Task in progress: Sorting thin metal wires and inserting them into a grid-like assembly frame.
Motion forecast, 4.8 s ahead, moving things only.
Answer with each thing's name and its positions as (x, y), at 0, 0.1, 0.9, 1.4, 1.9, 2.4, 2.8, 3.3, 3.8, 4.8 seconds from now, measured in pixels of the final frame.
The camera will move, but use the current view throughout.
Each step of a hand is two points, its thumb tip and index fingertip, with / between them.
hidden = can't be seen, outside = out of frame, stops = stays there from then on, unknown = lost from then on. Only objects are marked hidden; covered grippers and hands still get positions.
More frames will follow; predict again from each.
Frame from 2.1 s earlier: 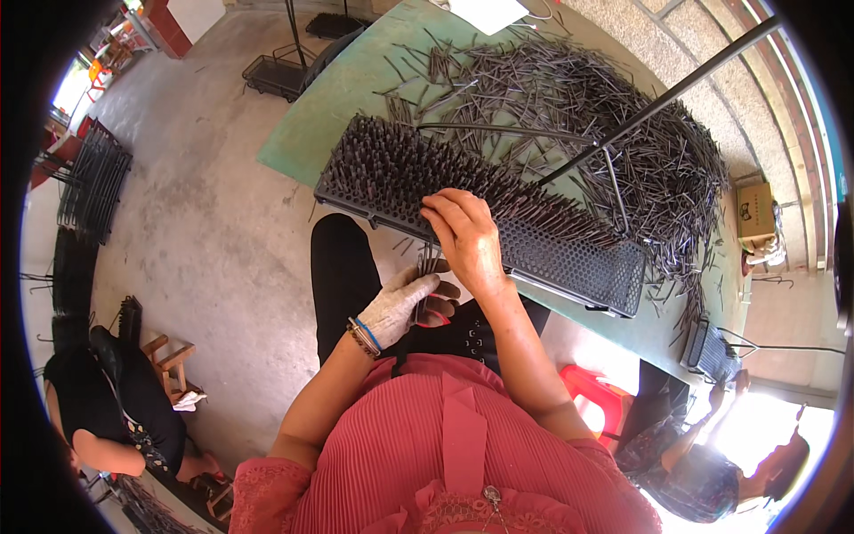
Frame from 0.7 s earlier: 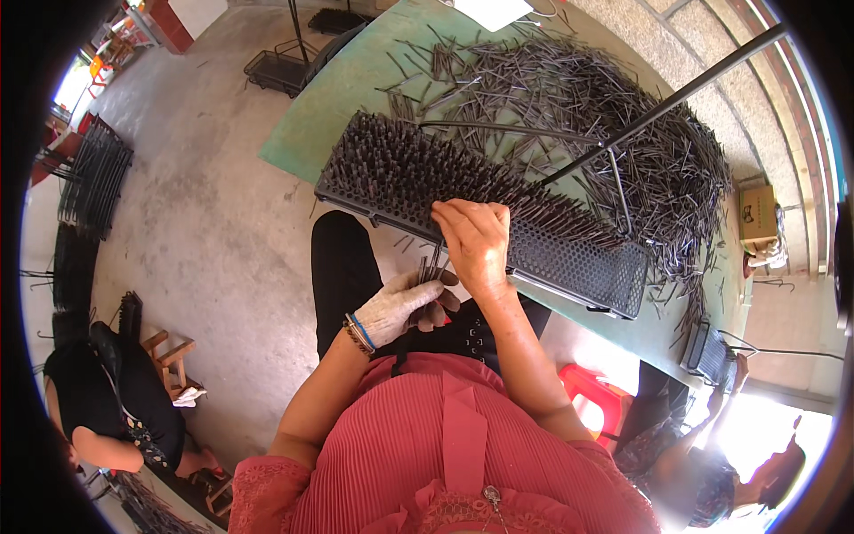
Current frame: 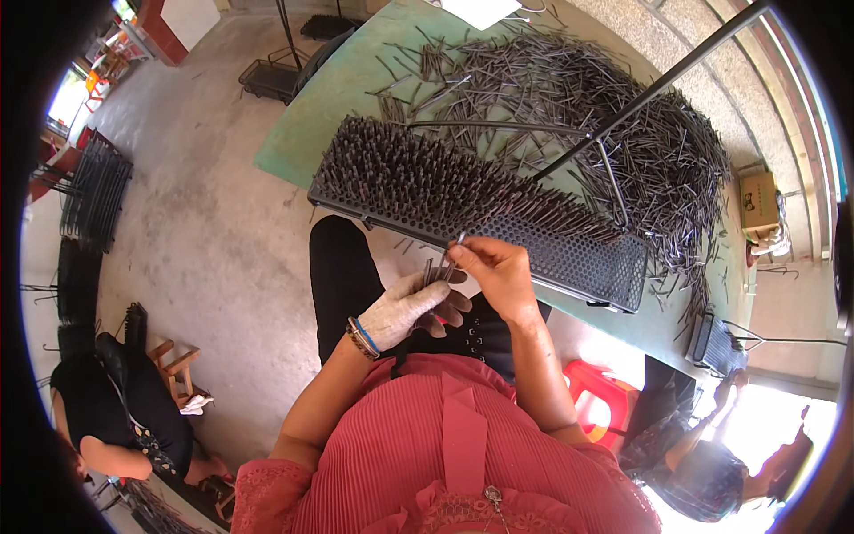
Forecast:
small bunch of thin dark metal wires: (432, 278) (426, 277) (425, 274) (425, 274) (425, 275) (422, 279) (465, 276) (527, 216) (512, 219) (518, 207)
few thin dark metal wires: (451, 254) (460, 248) (480, 209) (471, 220) hidden hidden hidden hidden hidden hidden
left hand: (447, 286)/(461, 290) (439, 274)/(457, 273) (438, 276)/(454, 277) (439, 277)/(453, 276) (436, 277)/(451, 276) (436, 277)/(455, 279) (463, 291)/(474, 292) (468, 298)/(475, 293) (463, 295)/(472, 292) (423, 215)/(418, 182)
right hand: (455, 252)/(453, 250) (472, 232)/(470, 228) (469, 200)/(476, 188) (457, 212)/(460, 198) (443, 225)/(442, 204) (455, 230)/(457, 212) (479, 253)/(475, 256) (523, 208)/(526, 205) (498, 215)/(504, 203) (505, 206)/(525, 189)

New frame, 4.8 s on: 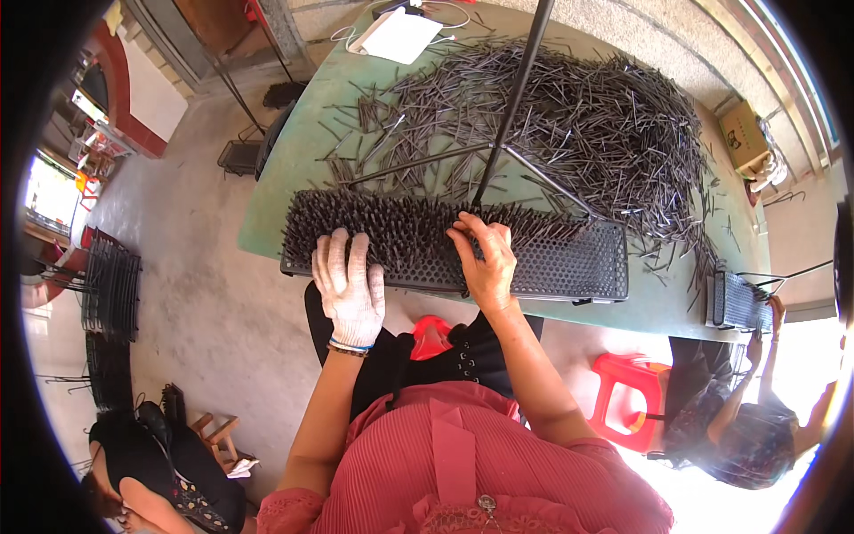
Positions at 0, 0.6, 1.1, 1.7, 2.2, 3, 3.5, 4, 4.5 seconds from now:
left hand: (377, 264)/(363, 237) (375, 266)/(363, 236) (363, 261)/(356, 233) (464, 113)/(459, 75) (540, 137)/(528, 101) (550, 151)/(540, 127) (451, 168)/(457, 138) (479, 167)/(480, 121) (466, 156)/(478, 117)
right hand: (454, 235)/(463, 215) (447, 251)/(445, 232) (531, 258)/(535, 246) (612, 186)/(612, 183) (575, 150)/(588, 152) (568, 147)/(584, 152) (503, 156)/(510, 163) (656, 295)/(654, 294) (644, 286)/(645, 284)

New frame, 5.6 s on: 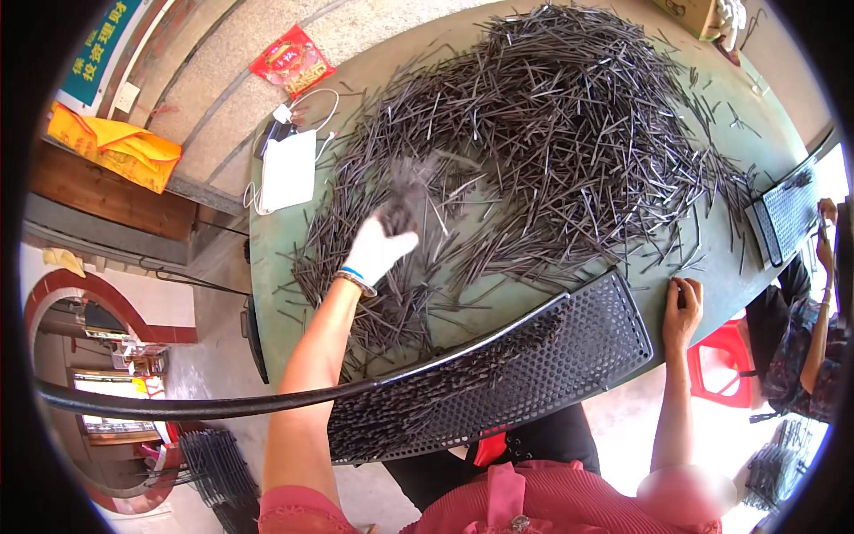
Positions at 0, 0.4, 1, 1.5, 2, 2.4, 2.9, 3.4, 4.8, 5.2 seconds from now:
thick bundle of thin dark metal wires: (398, 211) (373, 203) (381, 201) (393, 230) (369, 197) (377, 203) (349, 230) (260, 407) (466, 459) (465, 453)
left hand: (416, 235)/(407, 209) (397, 211)/(387, 205) (406, 208)/(395, 198) (398, 214)/(398, 213) (410, 209)/(396, 194) (410, 213)/(405, 205) (359, 211)/(368, 214) (268, 410)/(265, 359) (479, 470)/(487, 447) (474, 461)/(483, 448)
right hand: (676, 285)/(675, 280) (677, 286)/(676, 281) (678, 286)/(678, 280) (678, 288)/(679, 282) (679, 287)/(679, 283) (678, 287)/(678, 283) (675, 282)/(674, 278) (648, 325)/(649, 309) (462, 384)/(464, 369) (453, 381)/(463, 368)

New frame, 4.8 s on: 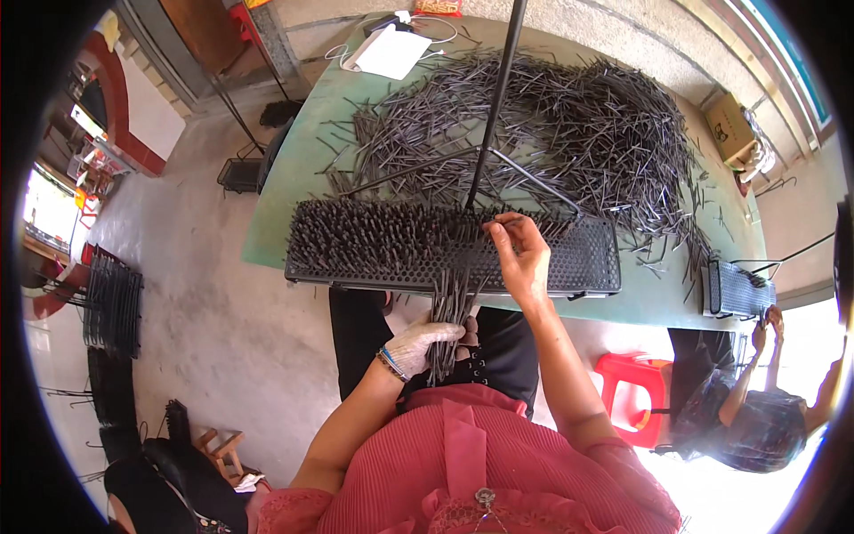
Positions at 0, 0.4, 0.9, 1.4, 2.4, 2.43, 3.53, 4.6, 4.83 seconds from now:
few thin dark metal wires: hidden hidden hidden hidden hidden hidden hidden (484, 273) (489, 237)
left hand: (460, 330)/(470, 315) (458, 319)/(466, 315) (455, 313)/(464, 312) (459, 319)/(465, 312) (460, 320)/(465, 316) (460, 321)/(465, 317) (456, 324)/(465, 311) (460, 315)/(467, 300) (457, 314)/(464, 302)
right hand: (494, 228)/(497, 221) (482, 229)/(494, 222) (465, 236)/(476, 225) (462, 241)/(467, 232) (472, 236)/(478, 210) (471, 236)/(476, 210) (466, 240)/(459, 222) (492, 253)/(489, 245) (500, 225)/(500, 219)

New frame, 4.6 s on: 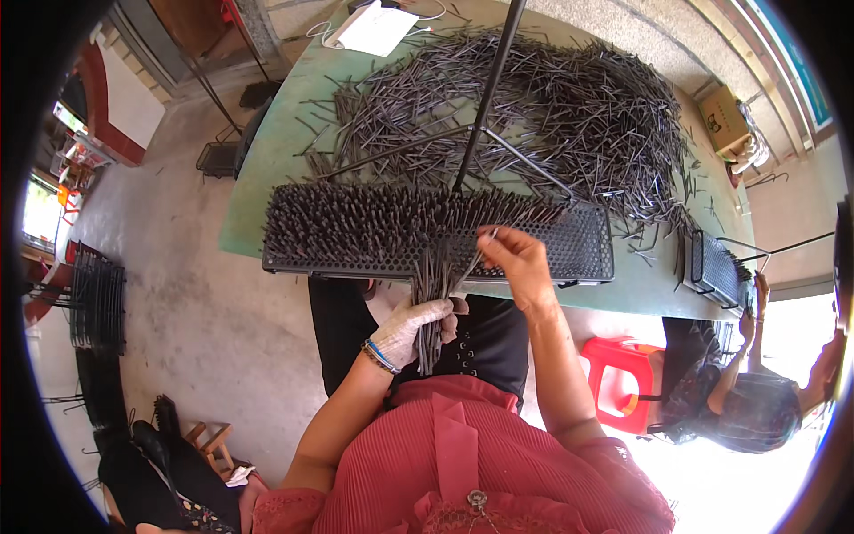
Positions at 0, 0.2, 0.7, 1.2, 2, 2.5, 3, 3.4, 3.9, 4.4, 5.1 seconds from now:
few thin dark metal wires: (474, 260) (479, 222) (486, 219) (479, 219) (474, 224) hidden hidden hidden hidden hidden hidden
few thin dark metal wires: hidden hidden hidden hidden hidden hidden hidden hidden hidden (457, 269) (454, 230)
left hand: (449, 305)/(456, 289) (445, 304)/(453, 291) (452, 316)/(457, 298) (438, 306)/(449, 299) (443, 313)/(451, 300) (446, 318)/(444, 298) (440, 316)/(446, 296) (445, 318)/(451, 300) (441, 314)/(445, 301) (439, 305)/(445, 301) (431, 302)/(444, 306)
right hand: (482, 239)/(479, 230) (491, 210)/(492, 204) (482, 213)/(482, 203) (471, 216)/(471, 205) (467, 223)/(470, 209) (462, 223)/(463, 210) (469, 226)/(467, 208) (467, 225)/(466, 204) (475, 226)/(476, 211) (472, 241)/(466, 239) (462, 217)/(459, 208)

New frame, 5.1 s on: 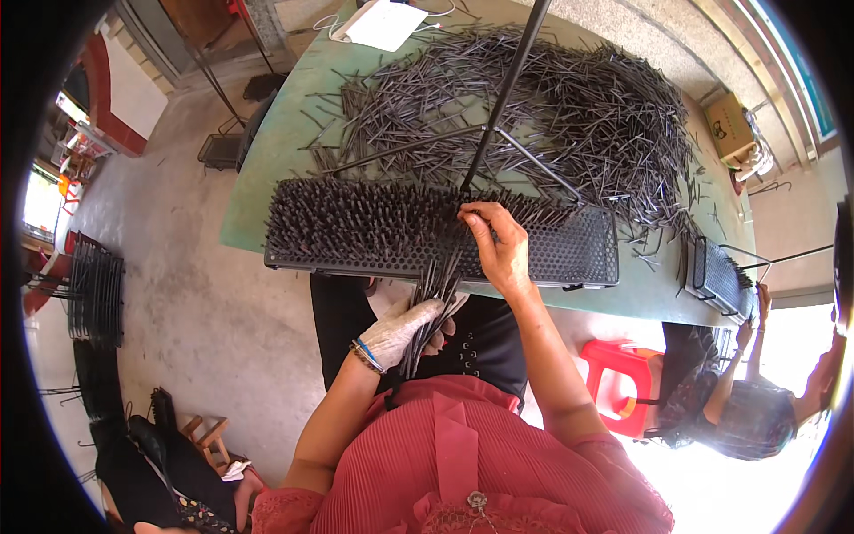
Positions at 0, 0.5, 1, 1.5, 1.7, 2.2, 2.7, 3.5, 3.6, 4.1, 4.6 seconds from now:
few thin dark metal wires: hidden hidden hidden hidden hidden hidden hidden (476, 247) (477, 235) (472, 224) (468, 229)
left hand: (436, 302)/(449, 305) (437, 301)/(448, 308) (437, 301)/(452, 300) (438, 301)/(452, 303) (439, 301)/(451, 303) (436, 302)/(448, 303) (439, 308)/(447, 306) (449, 318)/(453, 309) (453, 323)/(455, 314) (445, 317)/(447, 312) (442, 317)/(447, 314)
right hand: (471, 216)/(468, 207) (465, 213)/(462, 205) (458, 223)/(459, 205) (453, 235)/(447, 215) (453, 236)/(446, 214) (459, 232)/(456, 217) (445, 233)/(445, 224) (498, 223)/(486, 216) (500, 215)/(490, 203) (478, 220)/(472, 206) (467, 228)/(464, 216)

